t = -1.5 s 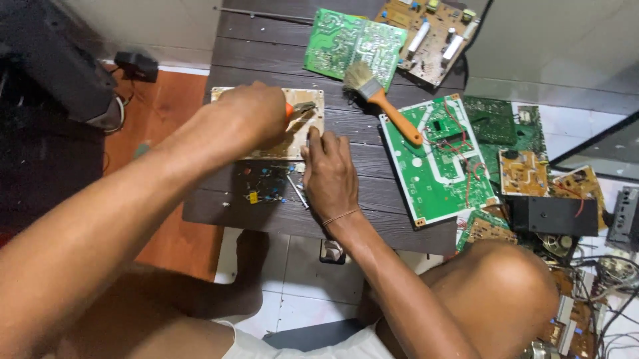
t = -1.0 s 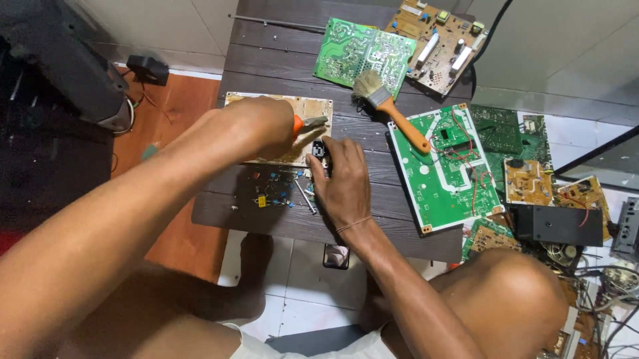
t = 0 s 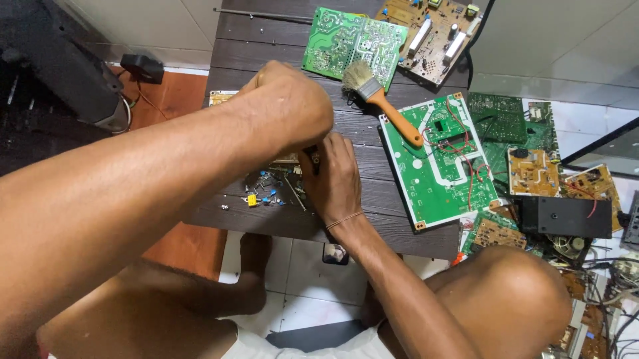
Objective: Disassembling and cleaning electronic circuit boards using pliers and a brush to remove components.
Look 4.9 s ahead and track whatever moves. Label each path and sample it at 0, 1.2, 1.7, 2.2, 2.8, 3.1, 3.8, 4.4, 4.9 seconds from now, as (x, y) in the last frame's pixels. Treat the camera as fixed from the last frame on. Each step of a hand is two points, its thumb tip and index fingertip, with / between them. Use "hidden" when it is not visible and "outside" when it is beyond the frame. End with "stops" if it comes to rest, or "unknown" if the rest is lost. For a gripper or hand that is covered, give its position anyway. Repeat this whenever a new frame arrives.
orange-handled pliers: hidden (263, 109) (278, 127) (290, 141) (252, 116) hidden hidden (277, 107) hidden
left hand: (283, 143)/(280, 131) (283, 157)/(276, 129) (301, 133)/(284, 127) (288, 160)/(286, 145) (298, 144)/(286, 127) (319, 137)/(296, 114) (300, 128)/(288, 104) (314, 131)/(290, 121) (287, 120)/(284, 119)
right hand: (303, 156)/(308, 136) (305, 162)/(313, 147) (303, 160)/(311, 145) (305, 151)/(315, 136) (304, 157)/(311, 139) (307, 163)/(317, 146) (303, 158)/(311, 142) (306, 158)/(317, 148) (304, 154)/(311, 139)

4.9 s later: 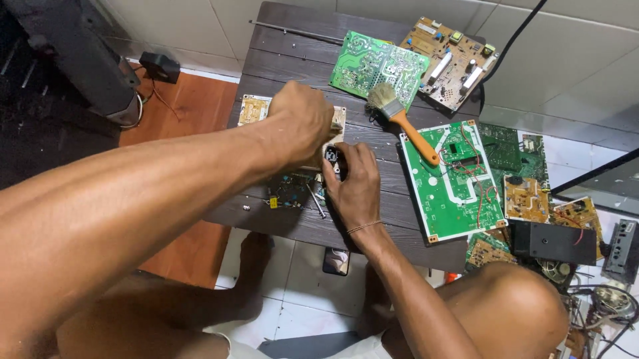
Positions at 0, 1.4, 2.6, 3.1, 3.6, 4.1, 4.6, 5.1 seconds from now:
orange-handled pliers: hidden (319, 109) (315, 133) (292, 105) (289, 122) (289, 126) stops
orange-handled paintbrush: (402, 122) (402, 122) (402, 122) (402, 122) (400, 116) (367, 99) (351, 104) (358, 105)
left hand: (309, 129)/(306, 128) (352, 149)/(332, 130) (318, 156)/(308, 160) (291, 132)/(280, 108) (287, 142)/(274, 123) (288, 146)/(274, 129) stops
right hand: (325, 161)/(334, 148) (324, 166)/(336, 146) (329, 158)/(339, 146) (324, 160)/(338, 147) (399, 134)/(414, 114) (389, 118)/(390, 108) (383, 110)/(370, 113) (388, 113)/(371, 112)

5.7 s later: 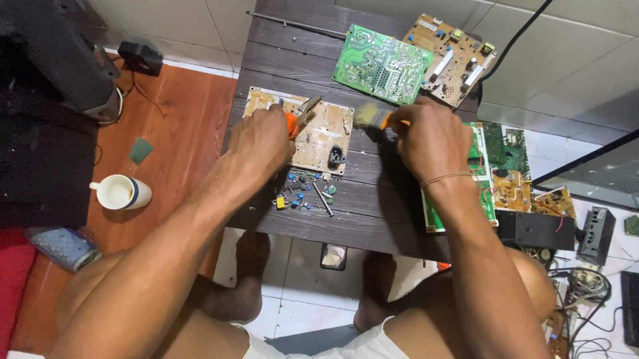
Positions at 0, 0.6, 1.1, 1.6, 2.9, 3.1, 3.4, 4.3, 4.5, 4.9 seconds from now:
orange-handled pliers: (292, 123) (290, 125) (289, 124) (289, 126) (356, 126) (363, 122) (374, 120) (308, 109) (308, 104) (336, 94)
orange-handled paintbrush: (386, 120) (359, 105) (369, 109) (384, 113) (387, 121) stops
left hand: (289, 143)/(277, 123) (290, 145)/(277, 128) (288, 147)/(273, 126) (287, 148)/(274, 127) (338, 148)/(340, 130) (350, 149)/(337, 130) (361, 134)/(347, 143) (291, 125)/(283, 123) (284, 98)/(285, 91) (293, 79)/(328, 68)
right hand: (402, 130)/(391, 124) (376, 120)/(361, 109) (384, 118)/(370, 118) (390, 133)/(394, 124) (374, 109)/(354, 118) (392, 106)/(372, 120) (410, 100)/(381, 101) (340, 161)/(338, 146) (328, 166)/(337, 142) (312, 174)/(339, 139)

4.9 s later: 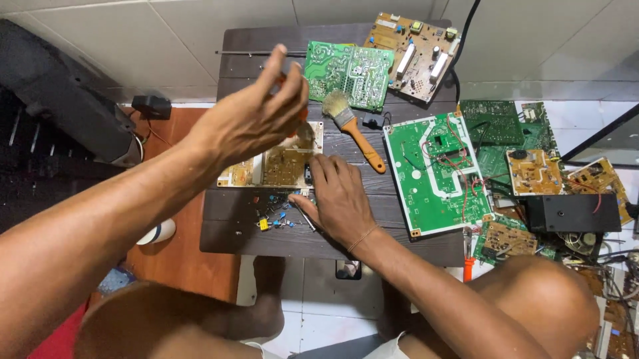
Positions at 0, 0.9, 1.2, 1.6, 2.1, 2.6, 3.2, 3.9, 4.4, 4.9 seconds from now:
orange-handled pliers: (300, 114) (304, 89) (326, 98) (327, 97) (318, 90) (328, 104) (301, 91) (287, 127) (285, 118) (276, 102)
left hand: (254, 108)/(285, 91) (284, 114)/(314, 87) (298, 104)/(321, 83) (295, 102)/(316, 86) (285, 98)/(318, 82) (297, 107)/(319, 105) (300, 104)/(294, 84) (278, 111)/(263, 112) (252, 118)/(261, 89) (286, 96)/(267, 95)
right hand: (290, 195)/(311, 157) (303, 189)/(313, 166) (300, 188)/(314, 171) (302, 189)/(312, 172) (300, 187)/(313, 172) (303, 191)/(312, 164) (303, 186)/(312, 163) (302, 188)/(310, 158) stops

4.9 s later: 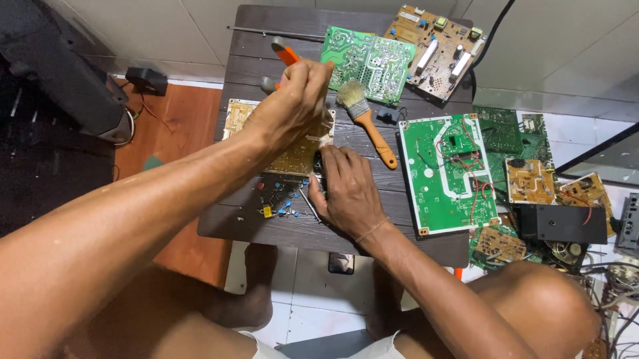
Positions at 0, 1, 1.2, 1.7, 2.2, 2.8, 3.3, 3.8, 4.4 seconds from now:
orange-handled pliers: (296, 82) (340, 57) (329, 57) (295, 94) (289, 97) (287, 90) (304, 88) (277, 91) (286, 100)
left hand: (307, 77)/(288, 73) (330, 70)/(343, 60) (331, 66)/(326, 59) (288, 85)/(284, 75) (294, 106)/(279, 97) (302, 87)/(312, 56) (304, 93)/(290, 89) (275, 95)/(274, 87) (295, 115)/(279, 104)

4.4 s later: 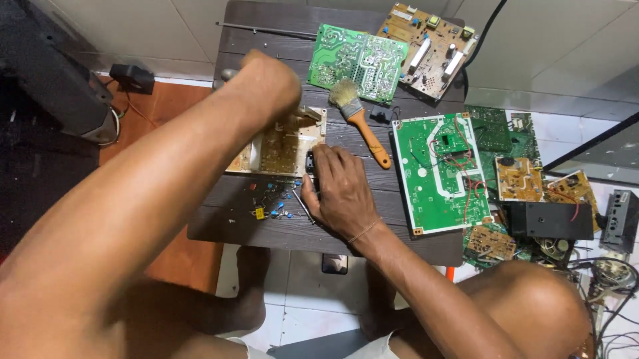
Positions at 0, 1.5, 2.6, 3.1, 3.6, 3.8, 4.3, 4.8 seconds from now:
orange-handled pliers: (280, 101) (283, 112) (261, 104) (296, 122) (275, 87) (297, 73) (258, 101) (281, 133)
left hand: (288, 116)/(272, 105) (278, 102)/(270, 97) (277, 108)/(270, 101) (271, 150)/(270, 146) (267, 111)/(263, 91) (301, 96)/(288, 78) (285, 109)/(282, 112) (287, 155)/(283, 150)

